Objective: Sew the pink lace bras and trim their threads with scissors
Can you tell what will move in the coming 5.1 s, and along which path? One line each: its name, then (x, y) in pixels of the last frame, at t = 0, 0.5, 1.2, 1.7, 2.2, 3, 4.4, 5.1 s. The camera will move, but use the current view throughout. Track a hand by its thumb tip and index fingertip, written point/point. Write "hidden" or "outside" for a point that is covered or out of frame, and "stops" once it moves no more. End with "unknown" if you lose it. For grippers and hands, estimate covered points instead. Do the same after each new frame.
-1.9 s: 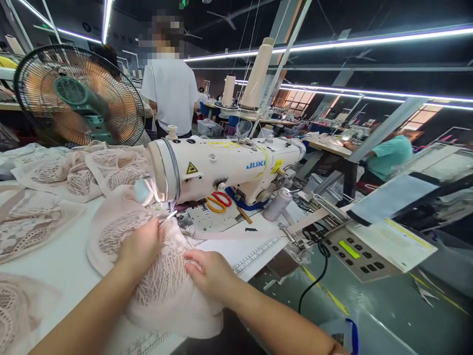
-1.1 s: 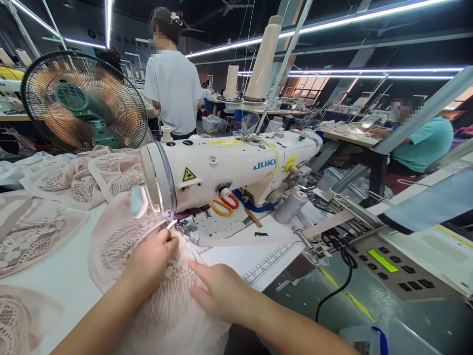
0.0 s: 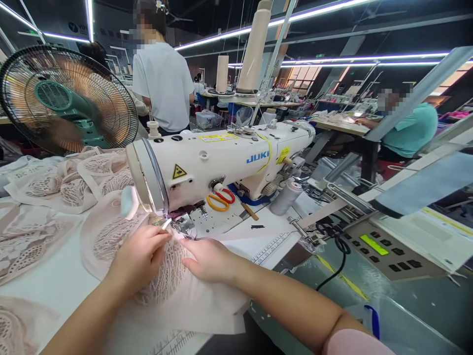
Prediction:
pink lace bra: (159, 276) (165, 261) (161, 239) (160, 235) (176, 239) (155, 227) (139, 218) (115, 200)
left hand: (163, 243)/(171, 242) (161, 281)/(160, 243) (144, 251)/(145, 222) (139, 234)/(134, 213) (156, 234)/(156, 230) (177, 265)/(187, 263) (156, 240)/(169, 230) (142, 231)/(131, 219)
right hand: (184, 261)/(181, 244) (195, 258)/(185, 250) (203, 261)/(180, 238) (202, 261)/(181, 240) (204, 261)/(186, 245) (210, 263)/(191, 256) (201, 263)/(181, 237) (200, 260)/(181, 245)

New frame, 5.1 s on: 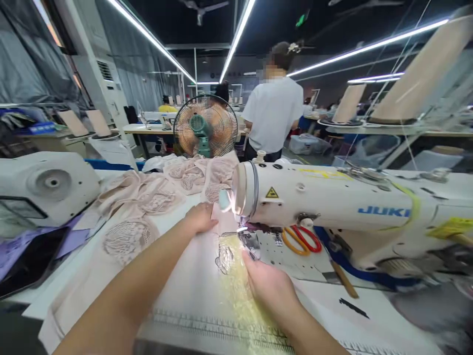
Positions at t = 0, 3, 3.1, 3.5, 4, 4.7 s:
pink lace bra: (126, 237) (229, 329) (222, 338) (247, 338) (254, 328) outside
left hand: (219, 222)/(214, 210) (200, 277)/(208, 269) (213, 278)/(219, 267) (223, 308)/(220, 279) (245, 312)/(237, 309) (250, 323)/(251, 316)

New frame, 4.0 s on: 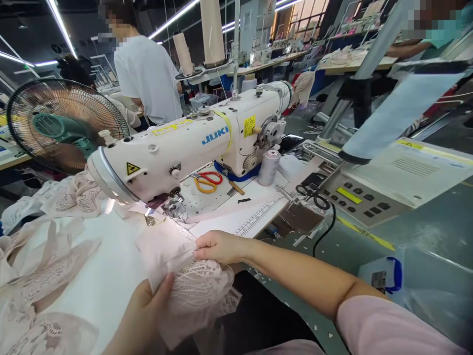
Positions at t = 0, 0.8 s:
pink lace bra: (191, 278) (201, 292)
left hand: (179, 275)/(180, 277) (180, 281)/(188, 272)
right hand: (191, 258)/(208, 255) (216, 266)/(207, 258)

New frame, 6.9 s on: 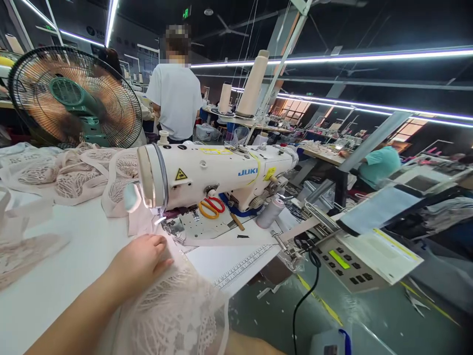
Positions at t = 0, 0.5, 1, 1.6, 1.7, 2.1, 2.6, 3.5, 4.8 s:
pink lace bra: (177, 301) (163, 305) (158, 296) (153, 291) (153, 291) (144, 284) (137, 297) (140, 294) (137, 292)
left hand: (169, 257)/(161, 263) (170, 257)/(161, 260) (172, 251)/(170, 258) (172, 249)/(165, 250) (171, 248)/(164, 246) (161, 248)/(158, 233) (154, 264)/(166, 263) (156, 262)/(172, 261) (142, 247)/(161, 240)

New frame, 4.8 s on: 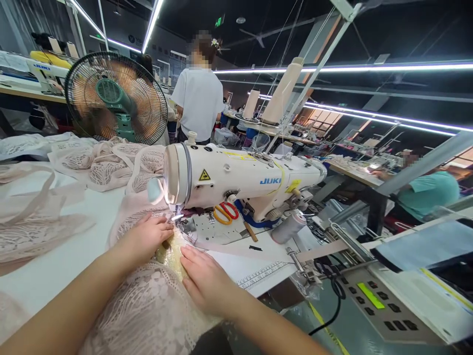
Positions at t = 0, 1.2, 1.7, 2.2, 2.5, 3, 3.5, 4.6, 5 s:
pink lace bra: (148, 281) (150, 267) (150, 270) (154, 269) (153, 269) (155, 263) (161, 260) (158, 233) (157, 229)
left hand: (156, 238)/(174, 235) (167, 228)/(167, 229) (159, 242)/(169, 238) (164, 240)/(168, 242) (168, 238)/(171, 241) (166, 230)/(170, 231) (168, 256)/(159, 245) (147, 236)/(148, 205) (149, 225)/(144, 197)
right hand: (184, 282)/(178, 259) (181, 279)/(172, 272) (185, 273)/(180, 263) (190, 259)/(184, 255) (193, 255)/(186, 254) (191, 250)/(184, 240) (198, 267)/(192, 267) (197, 260)/(185, 246) (199, 261)/(187, 250)

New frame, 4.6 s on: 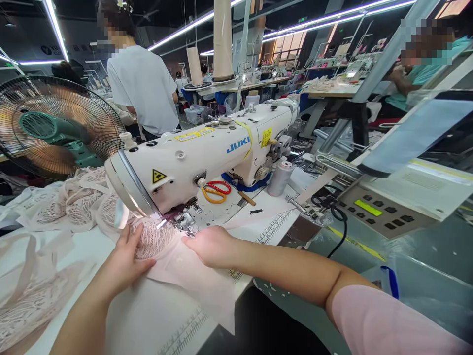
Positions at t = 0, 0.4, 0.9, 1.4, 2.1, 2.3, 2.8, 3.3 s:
pink lace bra: (159, 247) (155, 243) (156, 240) (152, 237) (140, 228) (139, 228) (138, 227) (127, 217)
left hand: (150, 253)/(139, 225) (147, 243)/(132, 220) (140, 230)/(129, 220) (184, 270)/(190, 267) (172, 255)/(184, 247) (168, 253)/(182, 244) (166, 246)/(176, 239) (156, 238)/(158, 227)
right hand: (204, 253)/(190, 245) (206, 253)/(193, 248) (205, 254)/(195, 250) (215, 266)/(208, 262) (204, 253)/(188, 245) (202, 252)/(186, 242) (204, 256)/(182, 234) (201, 255)/(184, 238)

